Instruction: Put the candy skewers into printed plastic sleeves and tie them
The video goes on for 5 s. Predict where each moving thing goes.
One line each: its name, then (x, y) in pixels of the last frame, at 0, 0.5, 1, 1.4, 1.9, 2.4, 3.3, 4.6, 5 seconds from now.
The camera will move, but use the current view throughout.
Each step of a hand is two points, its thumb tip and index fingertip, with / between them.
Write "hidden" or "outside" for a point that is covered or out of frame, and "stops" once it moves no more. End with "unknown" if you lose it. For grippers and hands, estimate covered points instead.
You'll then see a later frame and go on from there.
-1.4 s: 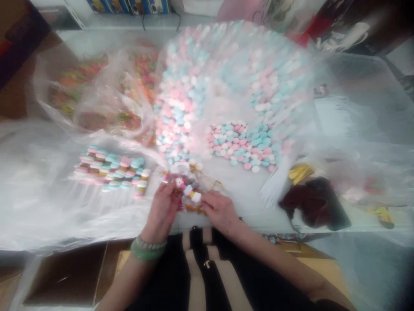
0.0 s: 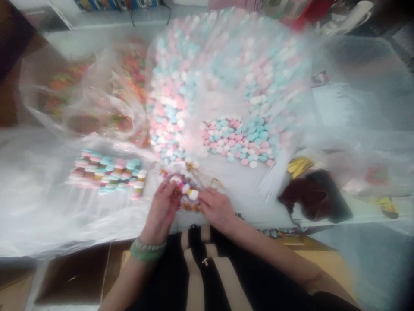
marshmallow candy skewer: (186, 189) (187, 188) (185, 189) (180, 192) (183, 188) (182, 185) (175, 178) (191, 182) (185, 179)
printed plastic sleeve: (170, 178) (171, 179) (170, 181) (166, 182) (172, 181) (177, 182) (175, 178) (190, 184) (184, 181)
left hand: (177, 180)/(177, 175) (176, 180)/(174, 182) (177, 180)/(176, 182) (169, 179)/(172, 176) (176, 179)/(178, 177) (183, 180)/(186, 179) (190, 181)/(187, 190) (186, 200)/(186, 208) (179, 195)/(177, 204)
right hand: (202, 200)/(199, 206) (200, 197)/(197, 199) (199, 198)/(196, 200) (193, 206)/(191, 208) (194, 201)/(198, 202) (195, 195)/(193, 199) (193, 193)/(183, 181) (181, 190)/(185, 183) (221, 180)/(218, 182)

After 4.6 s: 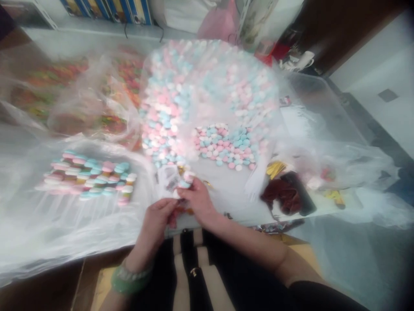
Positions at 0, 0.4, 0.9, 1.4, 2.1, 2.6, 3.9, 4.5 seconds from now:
marshmallow candy skewer: (185, 183) (178, 181) (176, 180) (178, 178) (173, 182) (188, 252) hidden hidden
printed plastic sleeve: (184, 185) (178, 183) (176, 182) (178, 180) (172, 184) (187, 250) hidden hidden
gold twist tie: hidden hidden (210, 176) (175, 198) (171, 207) (168, 215) hidden hidden
left hand: (180, 200)/(179, 209) (173, 196)/(171, 205) (173, 194)/(173, 202) (177, 194)/(175, 201) (172, 193)/(167, 205) (170, 224)/(161, 228) unknown
right hand: (176, 191)/(179, 184) (211, 183)/(209, 185) (213, 178)/(208, 180) (179, 196)/(171, 198) (173, 200)/(174, 192) (173, 223)/(176, 230) (190, 198)/(191, 199) (189, 195)/(190, 196)

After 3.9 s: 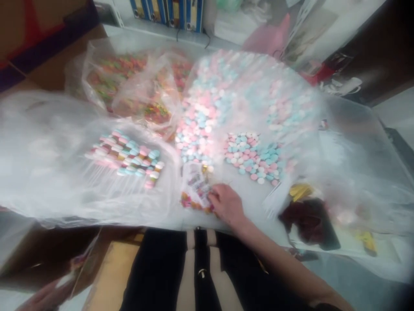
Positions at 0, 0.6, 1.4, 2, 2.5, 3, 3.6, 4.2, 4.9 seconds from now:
white and pink candy skewer: (154, 175) (154, 175) (154, 175) (164, 178) (171, 176) (165, 174) (180, 166) (181, 183) (181, 183)
printed plastic sleeve: (198, 199) (201, 202) (139, 244) (143, 208) (171, 198) (164, 208) (142, 186) (147, 176) (149, 175)
right hand: (209, 196)/(209, 197) (211, 193)/(211, 194) (144, 204)/(147, 210) (172, 194)/(178, 196) (176, 199)/(180, 201) (164, 199)/(171, 196) (184, 189)/(186, 194) (200, 196)/(194, 202) (202, 196)/(195, 200)

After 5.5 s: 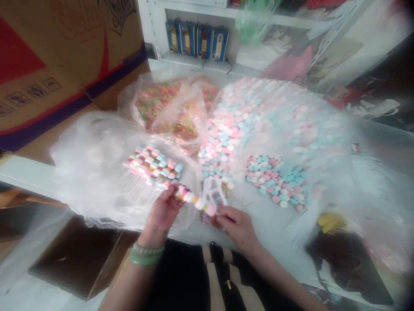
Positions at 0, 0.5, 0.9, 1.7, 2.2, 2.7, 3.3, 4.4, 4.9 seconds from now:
printed plastic sleeve: (172, 187) (176, 191) (176, 193) (185, 193) (187, 193) (191, 193) (194, 193) stops
left hand: (175, 187)/(177, 185) (177, 190)/(177, 189) (179, 189)/(181, 190) (190, 192)/(193, 198) (191, 192)/(193, 199) (195, 192)/(198, 198) (199, 194)/(202, 199) (193, 188)/(195, 187) (192, 186)/(195, 186)
right hand: (220, 218)/(217, 223) (220, 220)/(218, 223) (217, 220)/(215, 225) (216, 218)/(212, 222) (216, 218)/(214, 222) (213, 218)/(209, 223) (212, 218)/(209, 221) stops

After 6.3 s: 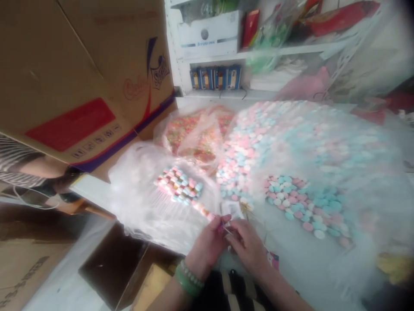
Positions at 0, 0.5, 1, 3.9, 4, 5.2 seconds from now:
white and pink candy skewer: (205, 213) (211, 216) (253, 219) (252, 245) (252, 251) (207, 243)
printed plastic sleeve: (206, 213) (212, 218) (252, 221) (251, 245) (252, 251) (207, 243)
left hand: (221, 214)/(229, 220) (231, 229)/(232, 222) unknown
right hand: (231, 233)/(224, 229) (225, 229)/(222, 236) (248, 222)/(248, 218) (239, 252)/(244, 254) (239, 255)/(245, 258) (217, 241)/(221, 247)

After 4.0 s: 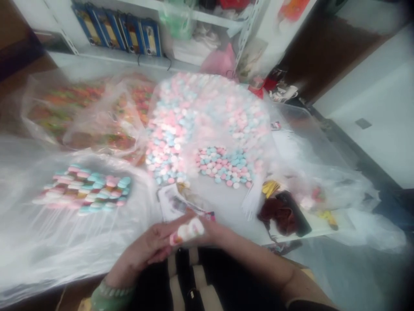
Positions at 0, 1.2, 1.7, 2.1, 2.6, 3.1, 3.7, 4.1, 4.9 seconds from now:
white and pink candy skewer: (188, 232) (136, 253) hidden hidden hidden hidden hidden hidden hidden
printed plastic sleeve: (187, 232) (136, 253) hidden hidden hidden hidden hidden hidden hidden
printed plastic sleeve: hidden hidden (182, 220) (187, 215) (188, 213) (189, 222) (116, 240) (51, 264) (126, 224)
pink, white and blue candy skewer: hidden hidden (123, 194) (123, 194) (123, 194) (123, 194) (123, 194) (123, 194) (142, 198)
left hand: (176, 235)/(175, 245) (146, 262)/(153, 256) unknown
right hand: (173, 245)/(181, 243) (148, 243)/(155, 246) (195, 209)/(192, 212) (203, 214)/(202, 212) (203, 209)/(201, 211) (198, 209)/(195, 212) (125, 225)/(125, 230) (74, 233)/(78, 233) (137, 232)/(139, 236)

